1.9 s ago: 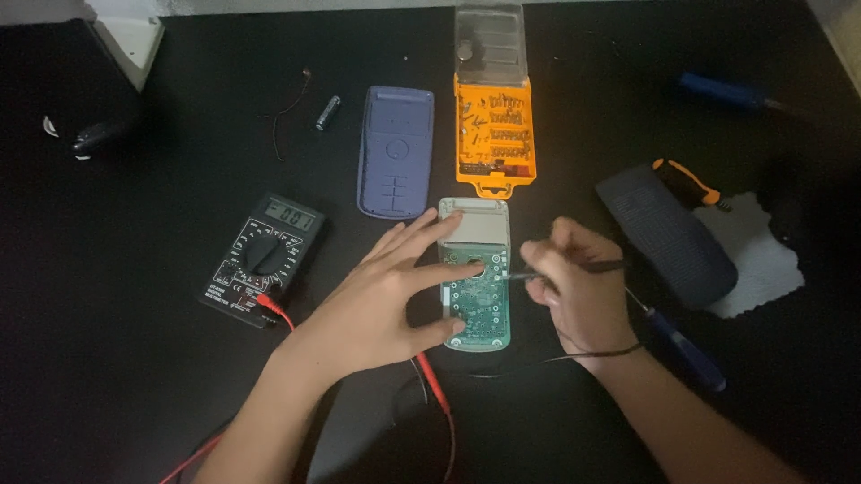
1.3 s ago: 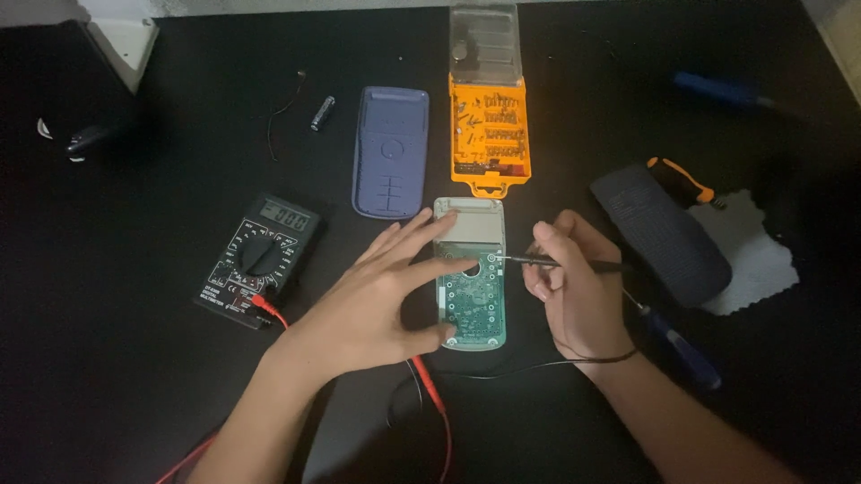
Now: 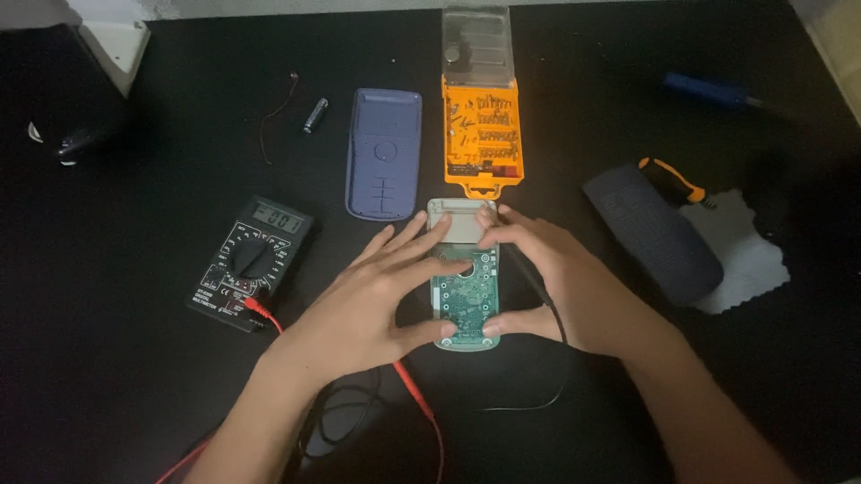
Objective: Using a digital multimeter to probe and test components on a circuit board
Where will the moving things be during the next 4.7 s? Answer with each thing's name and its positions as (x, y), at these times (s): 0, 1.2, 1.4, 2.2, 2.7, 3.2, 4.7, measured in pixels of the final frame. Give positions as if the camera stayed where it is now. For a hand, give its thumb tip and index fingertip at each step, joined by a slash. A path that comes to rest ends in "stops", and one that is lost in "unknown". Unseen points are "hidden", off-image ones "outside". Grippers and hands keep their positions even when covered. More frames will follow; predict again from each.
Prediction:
black multimeter probe: (511, 245) (556, 217) (557, 221) (545, 200) (554, 224) (563, 220) (562, 206)
red multimeter probe: (408, 380) (408, 380) (408, 380) (394, 397) (392, 371) (358, 370) (375, 227)
left hand: (451, 335)/(471, 270) (437, 280)/(447, 240) (404, 319)/(434, 311) (384, 370)/(397, 367) (405, 319)/(425, 300) (403, 306)/(421, 293) (392, 202)/(393, 251)
right hand: (489, 341)/(481, 250) (532, 216)/(527, 204) (529, 214)/(522, 197) (536, 211)/(530, 191) (541, 201)/(536, 190) (535, 202)/(519, 204) (516, 185)/(544, 212)

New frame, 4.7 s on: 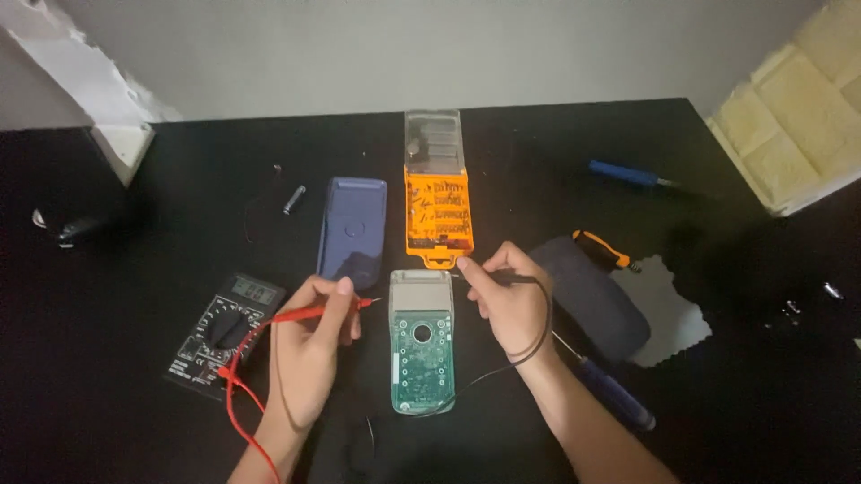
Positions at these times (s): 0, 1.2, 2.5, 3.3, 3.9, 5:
red multimeter probe: (320, 311) (345, 279) stops
left hand: (347, 282)/(348, 324) (376, 257)/(375, 284) (379, 261)/(376, 288) stops

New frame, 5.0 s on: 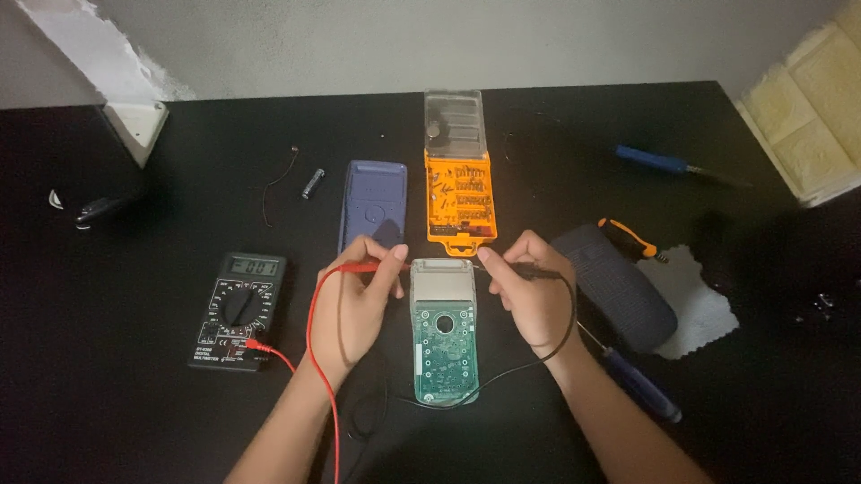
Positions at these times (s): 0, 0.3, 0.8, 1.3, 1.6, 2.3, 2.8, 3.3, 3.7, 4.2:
red multimeter probe: (370, 268) (369, 268) (370, 268) (369, 280) (372, 282) (374, 284) (377, 285) (374, 284) (375, 284) (369, 281)
left hand: (403, 247)/(400, 270) (401, 249)/(398, 272) (402, 248)/(399, 271) (391, 247)/(398, 296) (394, 250)/(401, 299) (396, 252)/(398, 302) (401, 257)/(404, 307) (399, 253)/(402, 304) (402, 255)/(402, 303) (391, 249)/(396, 297)
right hand: (481, 250)/(497, 268) (484, 249)/(499, 269) (486, 249)/(500, 271) (496, 281)/(508, 293) (494, 282)/(510, 295) (488, 280)/(508, 296) (488, 279)/(506, 296) (489, 278)/(509, 295) (490, 279)/(510, 295) (496, 269)/(507, 289)

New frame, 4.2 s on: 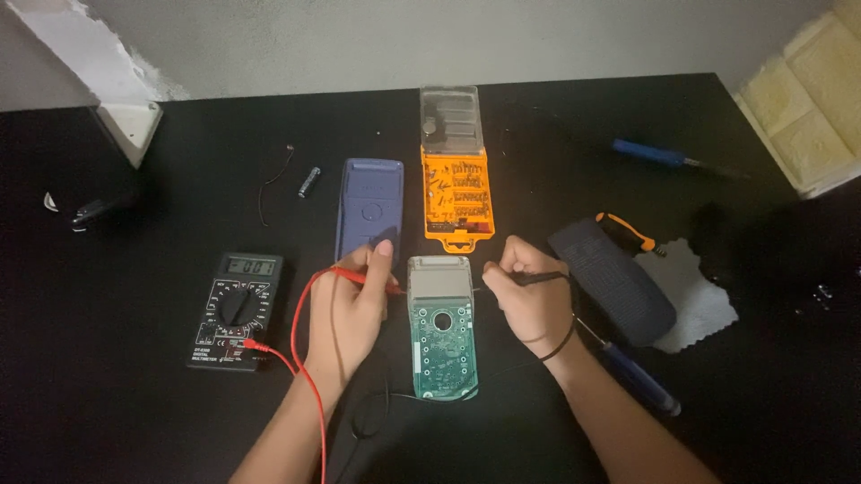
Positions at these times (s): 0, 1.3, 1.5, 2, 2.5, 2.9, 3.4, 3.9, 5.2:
red multimeter probe: (365, 280) (366, 280) (366, 280) (364, 280) (364, 280) (370, 284) (373, 290) (372, 289) (383, 292)
left hand: (387, 247)/(393, 295) (389, 246)/(397, 293) (390, 246)/(397, 293) (387, 246)/(395, 293) (386, 245)/(393, 292) (398, 254)/(398, 299) (398, 255)/(399, 305) (399, 253)/(400, 304) (407, 261)/(399, 309)

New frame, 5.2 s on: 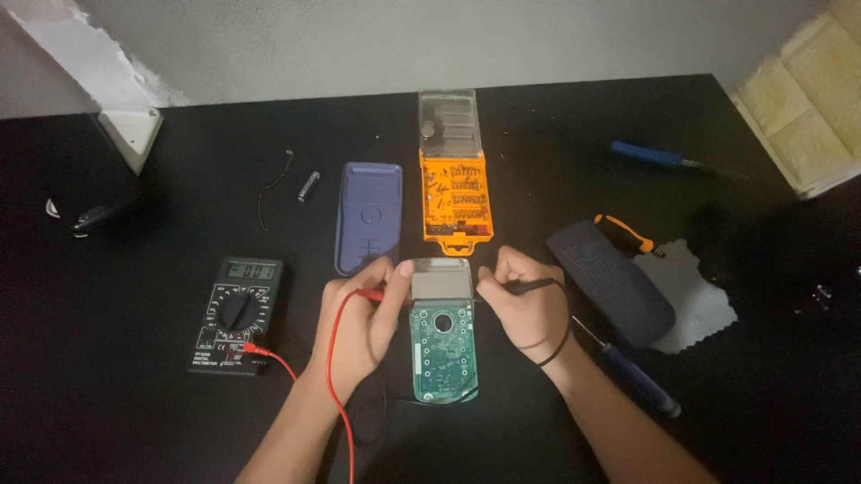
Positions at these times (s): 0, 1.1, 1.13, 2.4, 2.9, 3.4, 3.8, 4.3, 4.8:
right hand: (486, 270)/(504, 295) (489, 268)/(505, 293) (489, 268)/(505, 292) (473, 278)/(497, 304) stops

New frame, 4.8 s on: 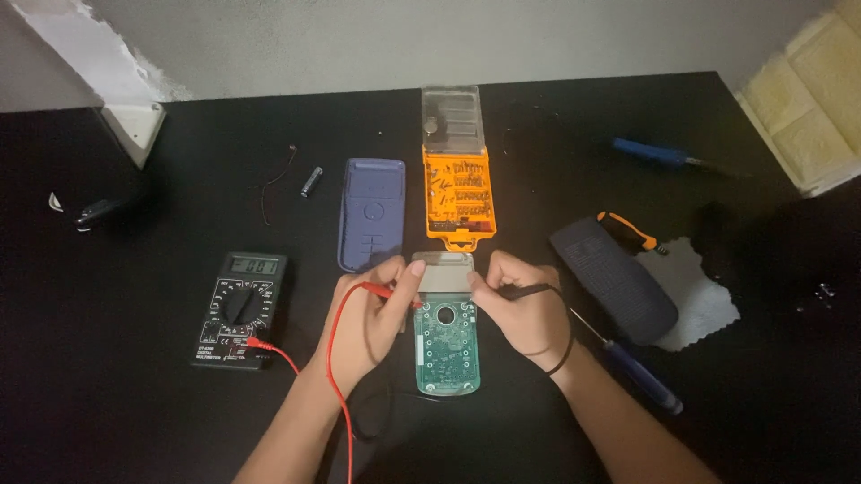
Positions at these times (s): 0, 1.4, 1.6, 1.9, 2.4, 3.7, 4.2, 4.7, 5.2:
red multimeter probe: (389, 294) (387, 295) (390, 297) (391, 297) (391, 295) (380, 293) (372, 288) stops
left hand: (421, 268)/(411, 310) (419, 268)/(412, 313) (421, 271)/(411, 315) (424, 271)/(412, 315) (423, 266)/(412, 312) (412, 271)/(406, 311) (401, 261)/(400, 303) stops

